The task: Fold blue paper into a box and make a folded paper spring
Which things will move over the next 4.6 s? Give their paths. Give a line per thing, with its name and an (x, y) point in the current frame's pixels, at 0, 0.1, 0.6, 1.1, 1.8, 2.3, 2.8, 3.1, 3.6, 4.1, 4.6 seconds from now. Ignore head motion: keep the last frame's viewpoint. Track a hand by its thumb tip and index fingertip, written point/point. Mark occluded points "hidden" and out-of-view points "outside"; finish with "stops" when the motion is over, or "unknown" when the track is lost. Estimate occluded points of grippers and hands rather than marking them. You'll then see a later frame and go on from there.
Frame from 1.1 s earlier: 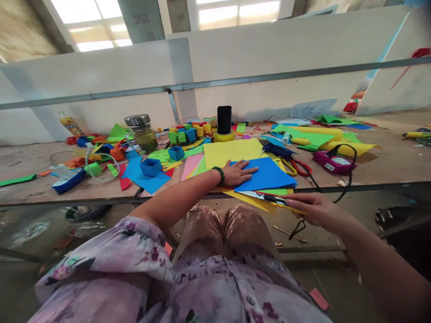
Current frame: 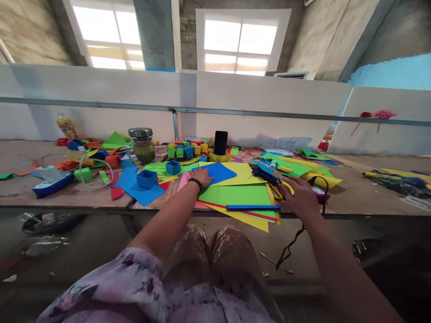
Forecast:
folded blue paper strip: (253, 207) (253, 207) (253, 183) (232, 182) (222, 160) (233, 164) (230, 173) (229, 176) (225, 179) (223, 186) (219, 185)
left hand: (217, 177)/(208, 170) (217, 175)/(212, 170) (224, 166)/(223, 172) (222, 162)/(216, 168) (203, 150)/(203, 153) (217, 173)/(222, 166) (223, 180)/(227, 176) (226, 182)/(222, 183) (227, 184)/(217, 185) (227, 186)/(221, 184) (227, 185)/(223, 184)
right hand: (279, 185)/(276, 181) (261, 195)/(259, 190) (254, 188)/(252, 189) (221, 174)/(224, 180) (253, 155)/(243, 164) (246, 159)/(242, 159) (242, 162)/(238, 162) (235, 171)/(237, 169) (233, 174)/(235, 169) (232, 173)/(233, 166) (232, 173)/(235, 170)

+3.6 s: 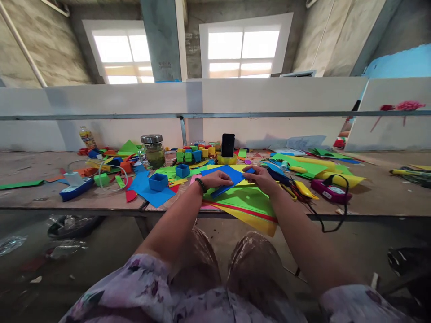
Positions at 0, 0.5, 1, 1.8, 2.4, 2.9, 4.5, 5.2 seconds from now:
folded blue paper strip: (234, 181) (232, 188) (229, 188) (227, 217) (237, 216) (205, 228) (211, 242) (204, 218)
scissors with yellow and red handles: (290, 189) (290, 189) (290, 189) (290, 189) (290, 189) hidden (281, 183) (273, 204)
left hand: (237, 185)/(226, 188) (236, 188)/(230, 187) (237, 187)/(232, 186) (239, 216)/(238, 219) (204, 207)/(211, 207) (225, 228)/(224, 225) (225, 246)/(226, 246) (218, 219)/(217, 218)
right hand: (243, 175)/(244, 171) (241, 174)/(242, 168) (241, 175)/(244, 172) (246, 228)/(256, 244) (259, 236)/(270, 258) (281, 195)/(276, 198) (284, 184)/(288, 181) unknown

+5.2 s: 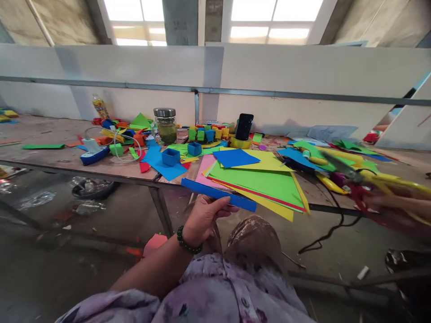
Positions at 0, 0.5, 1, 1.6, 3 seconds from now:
folded blue paper strip: (219, 195) (227, 202) (216, 198) (215, 202) (226, 201)
scissors with yellow and red handles: (290, 191) (278, 220) (290, 233) (287, 248) (293, 255)
left hand: (233, 197)/(231, 197) (246, 208)/(238, 206) (245, 216)/(242, 215) (249, 225)/(246, 223) (254, 222)/(252, 225)

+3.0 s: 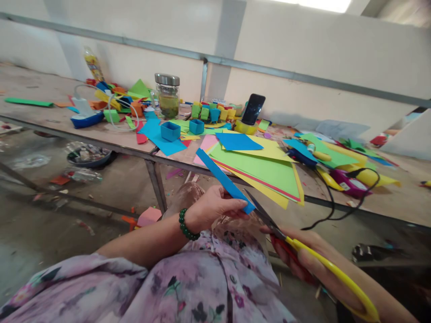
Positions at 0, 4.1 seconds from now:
left hand: (250, 203)/(247, 206) (254, 210)/(240, 176)

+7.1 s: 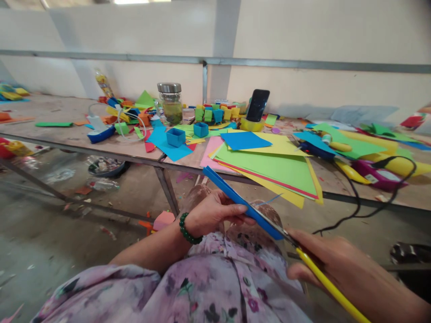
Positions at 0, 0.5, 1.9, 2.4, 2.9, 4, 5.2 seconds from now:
folded blue paper strip: (242, 203) (244, 205) (252, 212) (253, 216) (252, 213) (257, 220) (257, 222)
left hand: (250, 210)/(248, 211) (241, 202)/(241, 204) (245, 203)/(242, 205) (246, 209)/(245, 211) (243, 204)/(242, 207) (251, 212)/(248, 214) (244, 205)/(239, 208)
right hand: (285, 262)/(282, 247) (284, 272)/(281, 236) (282, 261)/(281, 241) (278, 270)/(278, 234) unknown

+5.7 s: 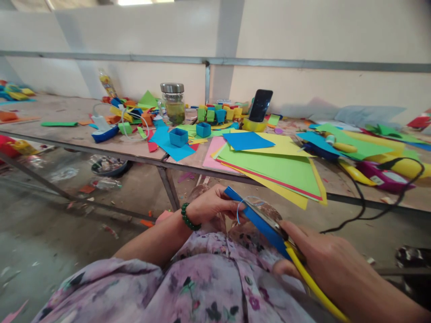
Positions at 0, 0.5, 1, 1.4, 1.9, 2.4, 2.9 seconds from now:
folded blue paper strip: (259, 223) (260, 221) (262, 224) (262, 224) (262, 224) (262, 227) (267, 232)
left hand: (248, 209)/(244, 213) (247, 203)/(245, 213) (248, 207)/(249, 216) (250, 205)/(249, 218) (249, 206)/(250, 219) stops
right hand: (271, 260)/(279, 237) (278, 252)/(286, 239) (277, 258)/(281, 231) (278, 256)/(284, 235) (274, 257)/(281, 235) (274, 251)/(281, 239) (278, 262)/(282, 236)

